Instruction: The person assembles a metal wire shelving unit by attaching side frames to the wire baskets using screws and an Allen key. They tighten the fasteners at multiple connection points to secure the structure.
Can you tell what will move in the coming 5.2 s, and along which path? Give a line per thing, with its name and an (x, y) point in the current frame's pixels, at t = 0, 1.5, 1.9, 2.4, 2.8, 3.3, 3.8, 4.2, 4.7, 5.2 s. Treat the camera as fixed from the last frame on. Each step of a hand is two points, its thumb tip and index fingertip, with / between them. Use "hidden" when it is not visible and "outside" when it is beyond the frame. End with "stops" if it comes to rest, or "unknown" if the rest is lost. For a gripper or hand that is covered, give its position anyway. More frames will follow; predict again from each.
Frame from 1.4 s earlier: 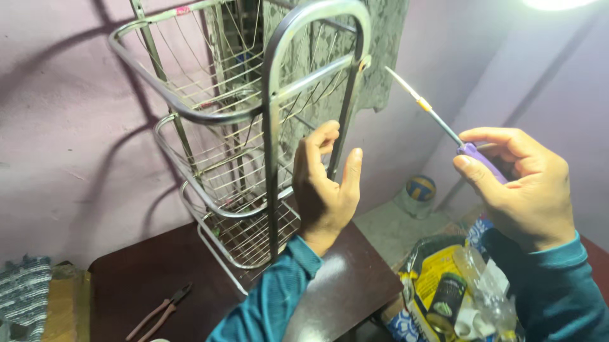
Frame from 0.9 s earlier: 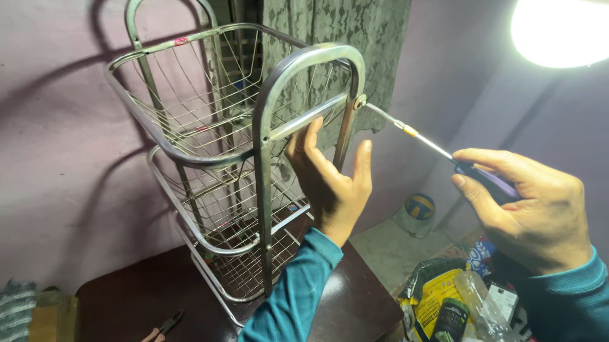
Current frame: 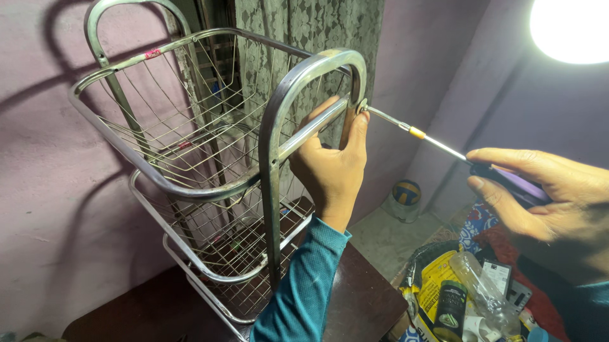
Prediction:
metal wire basket rack: (233, 171) (228, 168) (228, 168) (227, 167) (226, 167) (227, 169) (222, 168) (223, 168) (224, 162) (223, 163)
purple-handled screwdriver: (457, 155) (448, 150) (454, 149) (446, 146) (445, 138) (446, 148) (444, 153) (444, 133) (442, 154) (443, 135)
left hand: (364, 115)/(336, 102) (339, 154)/(345, 154) (341, 153)/(346, 168) (342, 151)/(346, 163) (341, 152)/(346, 167) (340, 152)/(344, 167) (339, 154)/(344, 169) (340, 154)/(345, 167) (341, 148)/(347, 162) (344, 138)/(350, 159)
right hand: (476, 180)/(478, 154) (485, 185)/(461, 151) (476, 164)/(455, 149) (482, 180)/(455, 148) (486, 163)/(467, 131) (457, 174)/(443, 154) (473, 167)/(450, 149) (487, 163)/(473, 135) (452, 180)/(443, 168) (492, 155)/(463, 126)

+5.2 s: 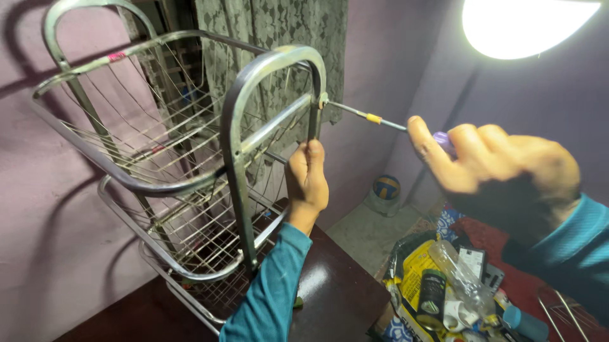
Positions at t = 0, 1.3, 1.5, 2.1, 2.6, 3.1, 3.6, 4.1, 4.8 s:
metal wire basket rack: (198, 169) (197, 169) (199, 170) (200, 170) (202, 172) (204, 179) (235, 193) (227, 197) (208, 202)
purple-handled screwdriver: (404, 129) (404, 135) (403, 127) (403, 120) (416, 141) (343, 152) (362, 155) (325, 142) (357, 158)
left hand: (316, 138)/(324, 157) (309, 123)/(318, 150) (314, 124)/(324, 149) (316, 123)/(325, 150) (320, 130)/(329, 153) (321, 147)/(308, 132) (334, 184)/(324, 178) (241, 202)/(218, 174) (273, 116)/(287, 99)
right hand: (449, 145)/(422, 119) (420, 156)/(415, 130) (440, 153)/(428, 129) (445, 140)/(423, 118) (426, 167)/(427, 145) (340, 175)/(342, 158) (370, 182)/(362, 168) (323, 166)/(315, 162) (348, 180)/(348, 173)

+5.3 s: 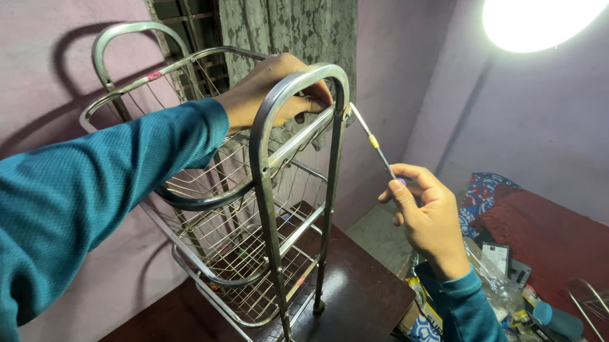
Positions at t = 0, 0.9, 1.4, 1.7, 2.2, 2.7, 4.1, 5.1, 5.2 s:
metal wire basket rack: (238, 185) (236, 176) (236, 176) (234, 175) (233, 173) (232, 173) (233, 169) stops
purple-handled screwdriver: (385, 161) (428, 166) (430, 155) (433, 151) (435, 144) (438, 150) (435, 128) (430, 131) (430, 133)
left hand: (319, 107)/(327, 103) (357, 166)/(316, 140) (365, 157)/(340, 139) (344, 147)/(344, 139) (344, 138)/(360, 150) (345, 137)/(358, 150) (346, 135)/(354, 158) stops
right hand: (393, 183)/(389, 172) (434, 193)/(436, 170) (451, 183)/(446, 156) (455, 186)/(447, 153) (455, 171)/(452, 143) (464, 166)/(454, 156) (486, 153)/(458, 122) (483, 151)/(451, 121) (482, 161)/(451, 126)

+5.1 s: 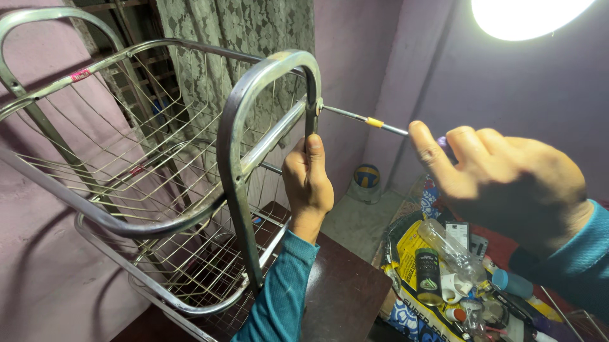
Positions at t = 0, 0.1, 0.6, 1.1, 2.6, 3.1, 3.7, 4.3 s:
left hand: (313, 136)/(320, 166) (313, 135)/(321, 165) (310, 136)/(319, 164) (309, 136)/(317, 164) (309, 137)/(316, 165) (311, 139)/(319, 164) (312, 132)/(323, 157) (305, 126)/(318, 117)
right hand: (456, 152)/(423, 122) (455, 162)/(422, 126) (426, 157)/(407, 152) (418, 174)/(406, 137) (457, 166)/(413, 130) (425, 159)/(413, 144) (419, 167)/(420, 153) (445, 162)/(414, 130)

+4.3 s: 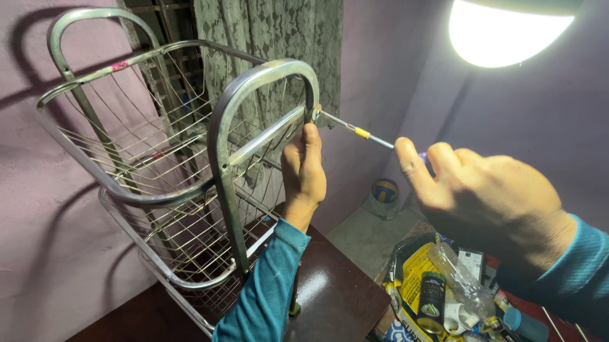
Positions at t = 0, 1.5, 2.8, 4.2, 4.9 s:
metal wire basket rack: (200, 176) (201, 192) (196, 200) stops
purple-handled screwdriver: (392, 146) (331, 219) outside outside outside
silver screw with washer: hidden hidden outside outside (245, 323)
left hand: (309, 129)/(325, 122) (312, 204)/(298, 171) outside outside outside/(233, 340)
right hand: (437, 176)/(410, 141) (329, 240)/(323, 222) outside outside (257, 328)/(258, 302)

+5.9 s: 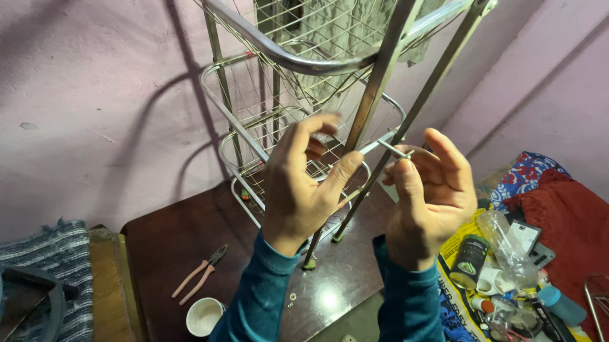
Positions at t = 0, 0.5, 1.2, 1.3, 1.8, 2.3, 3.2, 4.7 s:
metal wire basket rack: (309, 105) (309, 117) (319, 97) (324, 90) (317, 99) (337, 106) (363, 97) (398, 92)
silver screw with washer: (396, 151) (403, 150) (475, 118) (488, 101) (439, 106) (444, 108) (463, 90) (498, 55)
left hand: (357, 154)/(335, 125) (379, 156)/(379, 140) (400, 142)/(389, 129) (409, 121)/(398, 111) (445, 100)/(469, 26) (489, 52)/outside (434, 91)/(400, 89) (431, 15)/(425, 4)
right hand: (406, 166)/(430, 141) (407, 159)/(412, 143) (477, 127)/(491, 101) (492, 114)/(497, 94) (440, 114)/(438, 104) (447, 113)/(440, 104) (468, 102)/(465, 94) (504, 74)/(505, 53)

